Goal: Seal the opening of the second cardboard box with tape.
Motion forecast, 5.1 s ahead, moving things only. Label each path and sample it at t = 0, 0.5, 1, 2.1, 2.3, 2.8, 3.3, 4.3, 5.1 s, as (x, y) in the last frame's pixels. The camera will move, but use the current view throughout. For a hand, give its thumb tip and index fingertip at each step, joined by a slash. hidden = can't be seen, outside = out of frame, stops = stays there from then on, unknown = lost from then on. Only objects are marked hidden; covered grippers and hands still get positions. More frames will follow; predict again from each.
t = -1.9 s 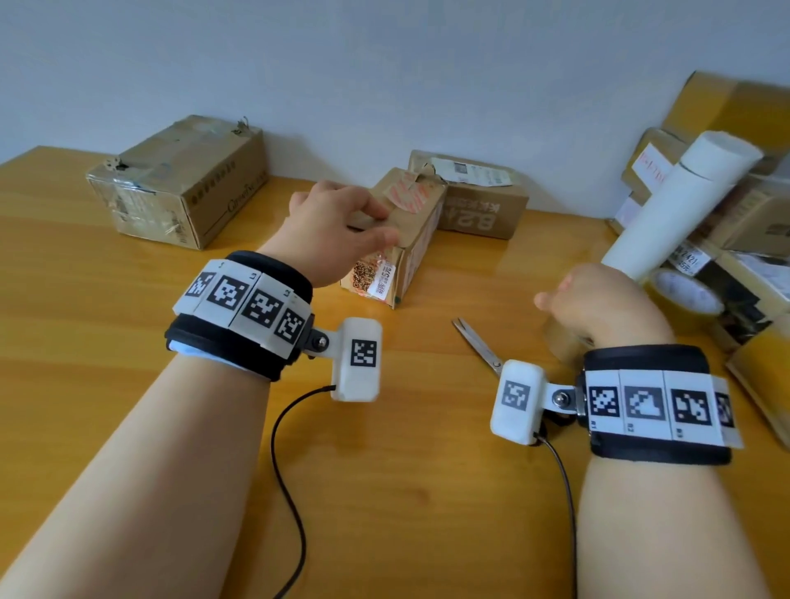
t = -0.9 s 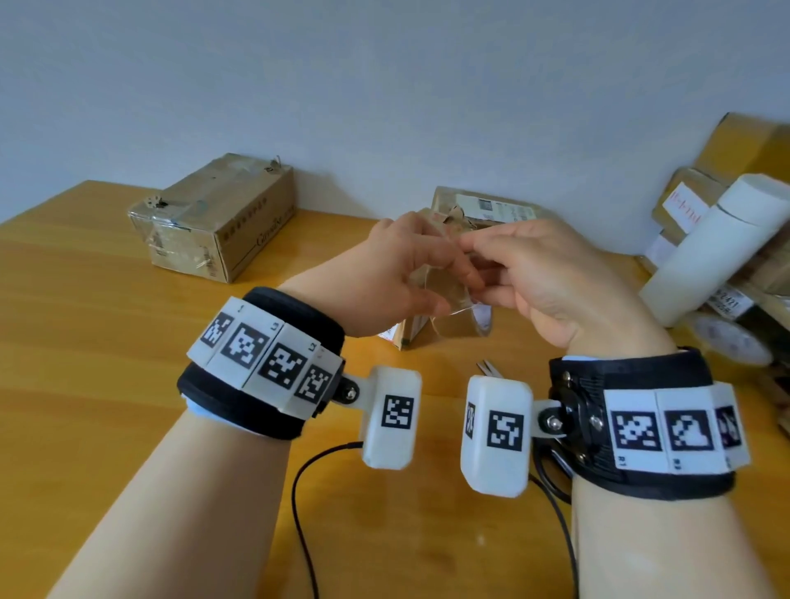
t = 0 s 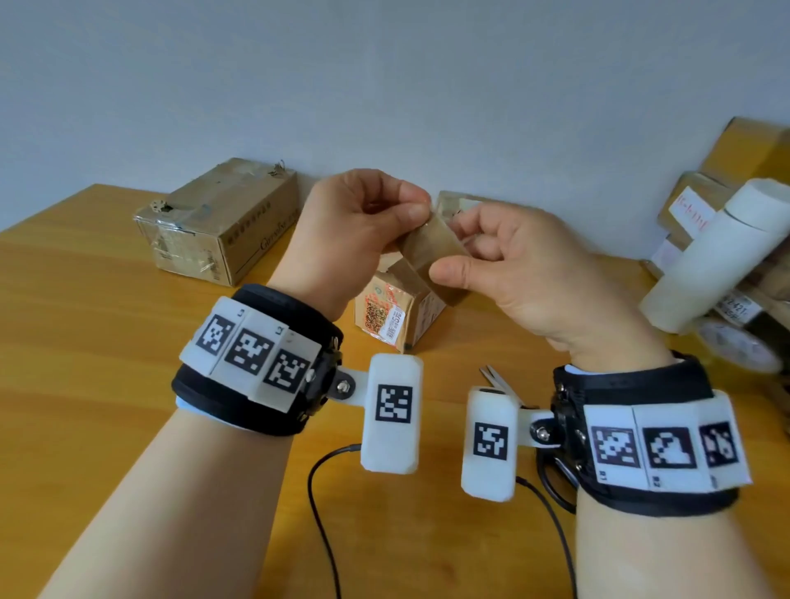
small cardboard box with red-marked label: (407, 294) (407, 294) (407, 294) (408, 281) (428, 297) (433, 303) (434, 301) (416, 306) (415, 325)
brown packing tape roll: (437, 257) (459, 256) (479, 262) (502, 301) (506, 295) (502, 291) (498, 288) (501, 308) (527, 310)
left hand: (418, 211)/(422, 208) (426, 206)/(435, 202) (406, 204)/(417, 184) (369, 258)/(375, 249) (387, 270)/(392, 271) (395, 268)/(389, 279) (431, 280)/(432, 262) (388, 323)/(452, 294) (477, 314)/(461, 282)
right hand: (423, 270)/(435, 242) (445, 266)/(461, 256) (454, 258)/(471, 254) (470, 226)/(473, 250) (475, 215)/(478, 238) (475, 212)/(475, 235) (474, 210)/(473, 233) (472, 239)/(469, 252) (513, 242)/(501, 260)

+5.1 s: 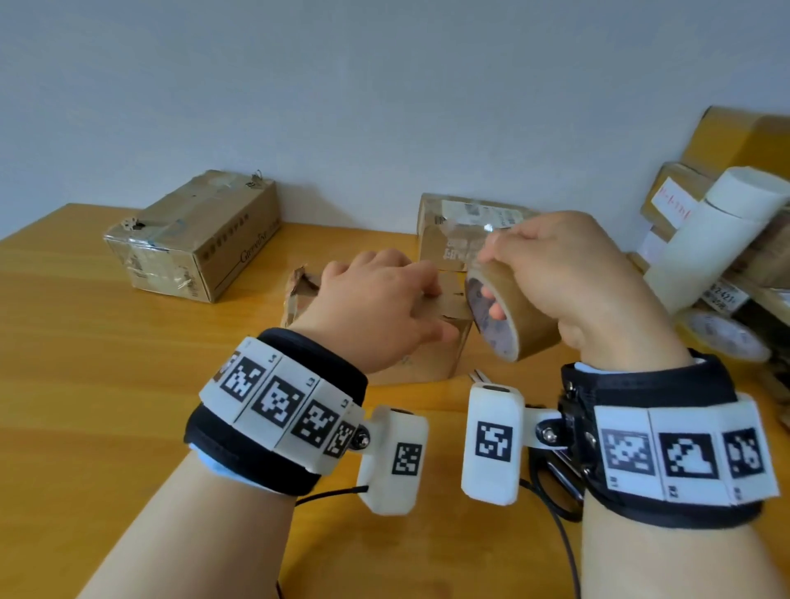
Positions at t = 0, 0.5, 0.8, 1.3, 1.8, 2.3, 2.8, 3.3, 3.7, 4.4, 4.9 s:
small cardboard box with red-marked label: (393, 336) (383, 334) (395, 349) (393, 369) (400, 378) (403, 380) (405, 378) (404, 376) (404, 376) (403, 380) (407, 383)
brown packing tape roll: (510, 312) (512, 334) (521, 340) (500, 371) (501, 377) (496, 373) (494, 373) (494, 375) (502, 366) (492, 373) (488, 375)
left hand: (460, 320)/(443, 287) (412, 281)/(425, 282) (421, 303)/(399, 258) (446, 331)/(440, 246) (443, 342)/(454, 274) (432, 329)/(460, 273) (427, 332)/(462, 277) (430, 328)/(460, 276) (426, 326)/(457, 243) (437, 333)/(462, 264) (435, 328)/(459, 297)
right hand: (493, 244)/(481, 263) (486, 263)/(473, 283) (482, 273)/(479, 277) (475, 289)/(474, 294) (487, 304)/(492, 298) (484, 305)/(484, 289) (487, 306)/(487, 292) (479, 309)/(483, 290) (485, 301)/(489, 304) (476, 309)/(481, 315) (468, 306)/(475, 299)

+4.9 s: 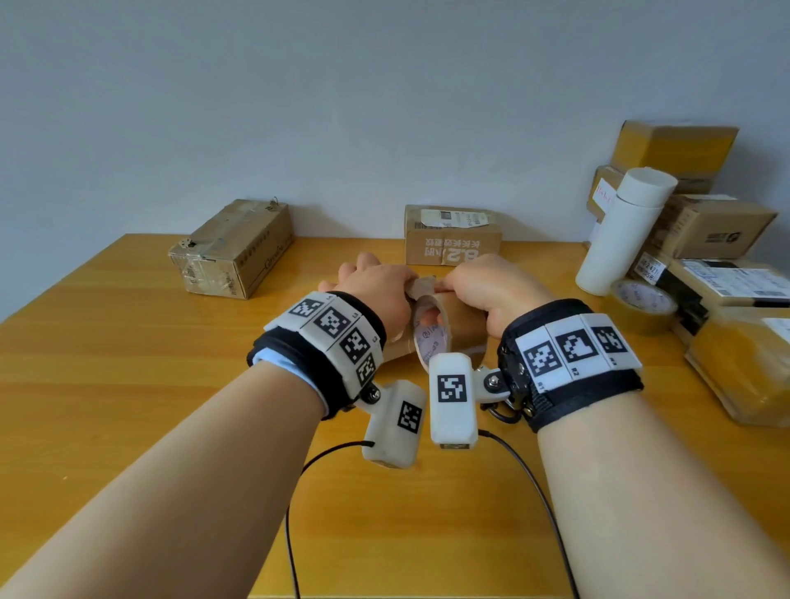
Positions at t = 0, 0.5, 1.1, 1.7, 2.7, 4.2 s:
small cardboard box with red-marked label: (389, 336) (384, 333) (380, 329) (369, 330) (363, 332) (370, 329)
brown packing tape roll: (448, 330) (445, 321) (409, 268) (401, 264) (427, 323) (431, 310)
left hand: (405, 295)/(422, 275) (394, 308)/(424, 264) (367, 281)/(384, 256) (386, 321)/(386, 281) (384, 321)/(383, 250) (376, 281)/(385, 283)
right hand: (428, 281)/(438, 278) (424, 275)/(430, 283) (386, 269)/(405, 244) (384, 239)/(391, 256) (401, 290)/(408, 304) (416, 266)/(410, 285)

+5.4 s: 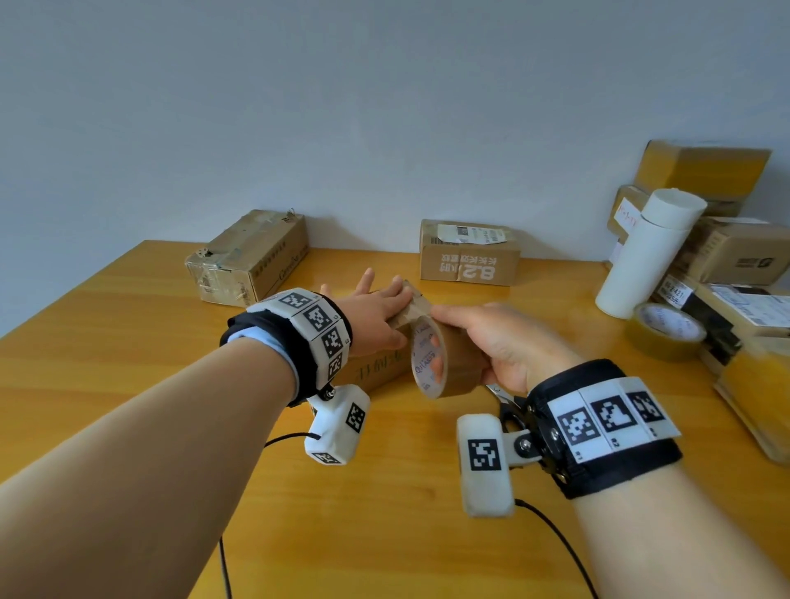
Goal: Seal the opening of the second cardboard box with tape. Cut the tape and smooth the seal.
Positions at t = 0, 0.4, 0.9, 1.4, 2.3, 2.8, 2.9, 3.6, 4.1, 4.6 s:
small cardboard box with red-marked label: (380, 352) (381, 349) (382, 348) (385, 344) (363, 335) (372, 321) (360, 317) stops
brown packing tape roll: (446, 357) (451, 382) (445, 385) (441, 383) (415, 380) (406, 372) (406, 372) (405, 363) (401, 363) (389, 359)
black-handled scissors: (509, 403) (509, 403) (509, 403) (509, 403) (509, 403) (509, 403) (509, 403) (505, 423) (503, 417) (491, 387)
left hand: (404, 340)/(412, 290) (399, 337)/(424, 291) (394, 341)/(421, 288) (421, 314)/(411, 289) (389, 325)/(416, 282) (352, 314)/(414, 270) (364, 303)/(394, 245) (402, 329)/(386, 343) (389, 333)/(387, 338) (399, 324)/(398, 327)
right hand: (428, 305)/(431, 327) (431, 338)/(437, 353) (419, 322)/(429, 355) (415, 319)/(424, 355) (419, 327)/(426, 333) (487, 353)/(498, 360) (492, 370)/(493, 364) (511, 422)/(527, 401) (517, 398)/(520, 384) (511, 404)/(511, 394)

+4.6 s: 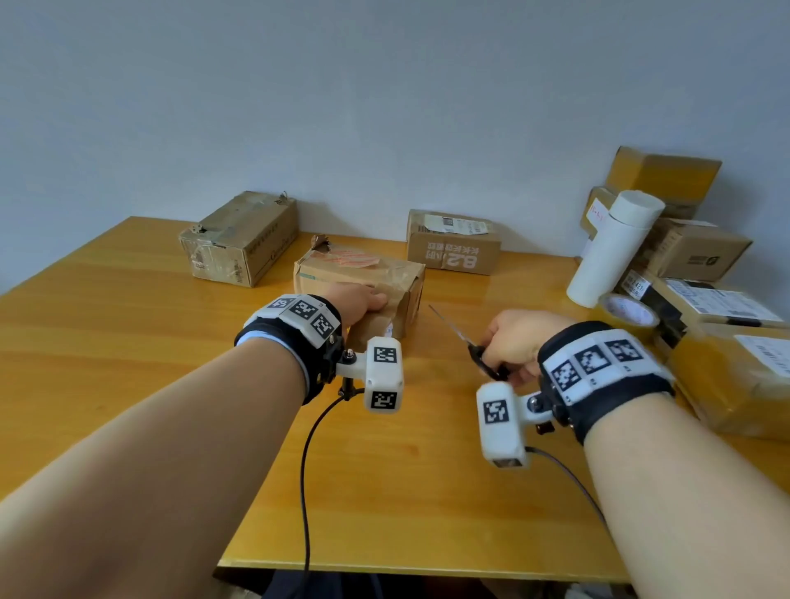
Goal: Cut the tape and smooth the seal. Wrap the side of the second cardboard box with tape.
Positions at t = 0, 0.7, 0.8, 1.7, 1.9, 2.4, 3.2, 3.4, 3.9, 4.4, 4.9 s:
small cardboard box with red-marked label: (360, 282) (360, 282) (360, 282) (360, 282) (360, 282) (360, 282) (360, 282) (360, 282) (360, 282) (360, 274) (395, 268)
brown packing tape roll: (377, 336) (374, 327) (373, 328) (364, 329) (364, 327) (362, 322) (378, 336) (351, 330) (311, 331) (271, 331) (231, 332)
black-handled scissors: (472, 347) (440, 315) (432, 316) (391, 297) (391, 294) (387, 291) (464, 354) (476, 363) (496, 352) (525, 329) (521, 314)
left hand: (388, 302)/(386, 305) (380, 290)/(367, 301) (379, 293)/(367, 304) (357, 289)/(355, 295) (358, 291)/(357, 294) (363, 295)/(360, 296) (363, 305)/(372, 292) (358, 306)/(359, 292) (308, 312)/(311, 320) (348, 290)/(385, 255) (422, 272)/(432, 236)
right hand: (487, 375)/(487, 368) (438, 326)/(454, 334) (434, 322)/(444, 331) (406, 298)/(408, 320) (406, 298)/(416, 314) (399, 299)/(411, 312) (471, 358)/(473, 348) (478, 358)/(482, 359) (482, 340)/(502, 356) (506, 327)/(534, 336) (583, 332)/(614, 307)

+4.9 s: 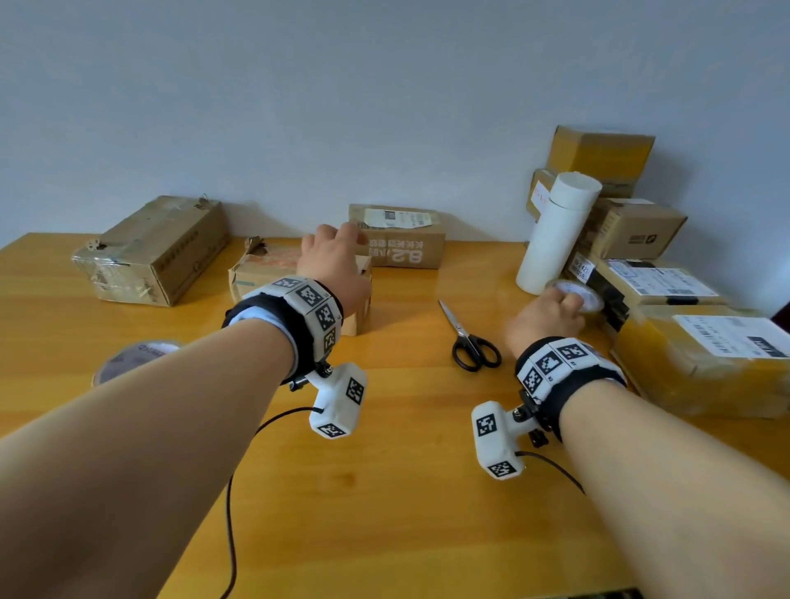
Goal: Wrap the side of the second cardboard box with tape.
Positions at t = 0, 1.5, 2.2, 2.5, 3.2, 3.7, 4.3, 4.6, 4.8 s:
small cardboard box with red-marked label: (300, 284) (260, 298) (260, 298) (260, 298) (260, 298) (260, 298) (316, 303) stops
yellowish clear tape roll: (573, 303) (349, 253) (339, 267) (365, 276) (367, 328) (408, 359) (404, 328) (395, 315) (383, 323)
left hand: (352, 277)/(362, 236) (319, 268)/(318, 193) (324, 269)/(330, 250) (307, 296)/(345, 254) (342, 280)/(340, 277) (349, 295)/(350, 287) (320, 288)/(343, 262) (371, 249)/(354, 264) (368, 243)/(356, 245)
right hand: (529, 324)/(558, 296) (362, 255)/(352, 226) (380, 291)/(352, 261) (382, 290)/(365, 276) (344, 302)/(353, 286) (360, 322)/(372, 330) (381, 281)/(388, 295) (360, 258)/(373, 273) (345, 268)/(364, 287)

